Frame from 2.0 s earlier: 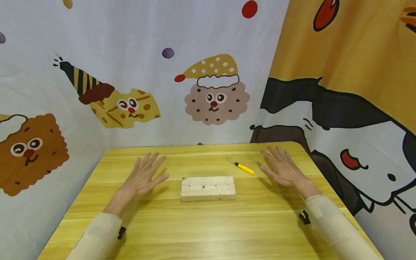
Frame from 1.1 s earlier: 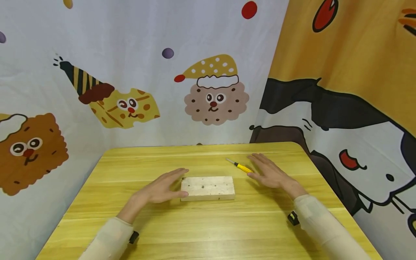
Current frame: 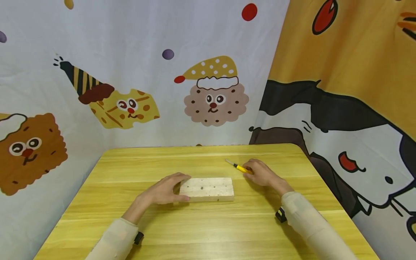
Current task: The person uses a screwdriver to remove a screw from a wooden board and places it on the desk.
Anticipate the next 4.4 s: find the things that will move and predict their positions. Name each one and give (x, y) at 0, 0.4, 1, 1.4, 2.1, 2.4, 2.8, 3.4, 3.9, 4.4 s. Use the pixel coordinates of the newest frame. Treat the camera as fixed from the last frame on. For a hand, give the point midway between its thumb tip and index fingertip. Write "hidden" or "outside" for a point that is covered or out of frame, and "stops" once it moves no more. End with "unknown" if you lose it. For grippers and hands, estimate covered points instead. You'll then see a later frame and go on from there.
yellow-handled screwdriver: (240, 168) (240, 168) (245, 162) (235, 163) (219, 171) (213, 173) (208, 173) (206, 174) stops
right hand: (244, 173) (245, 172) (251, 165) (240, 165) (219, 173) (214, 172) (209, 173) (207, 174) (206, 176) (203, 175)

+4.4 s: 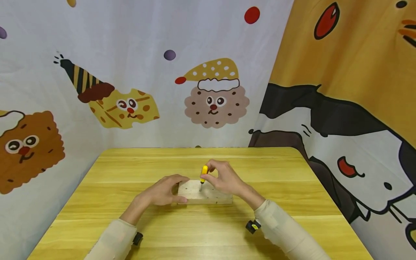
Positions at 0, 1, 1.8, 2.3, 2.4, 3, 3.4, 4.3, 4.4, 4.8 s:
right hand: (202, 177) (200, 169) stops

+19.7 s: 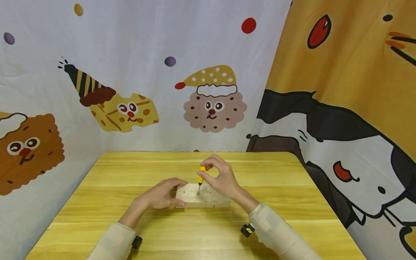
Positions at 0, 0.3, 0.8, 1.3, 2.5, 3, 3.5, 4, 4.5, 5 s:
yellow-handled screwdriver: (201, 178) (201, 177) (201, 177) (201, 178) (201, 177) (210, 172) (225, 169) (230, 169) stops
left hand: (186, 194) (186, 194) (187, 194) (187, 194) (187, 194) (193, 190) (199, 195) stops
right hand: (200, 171) (200, 170) (200, 169) (199, 171) (202, 169) (213, 164) (230, 162) (237, 162) stops

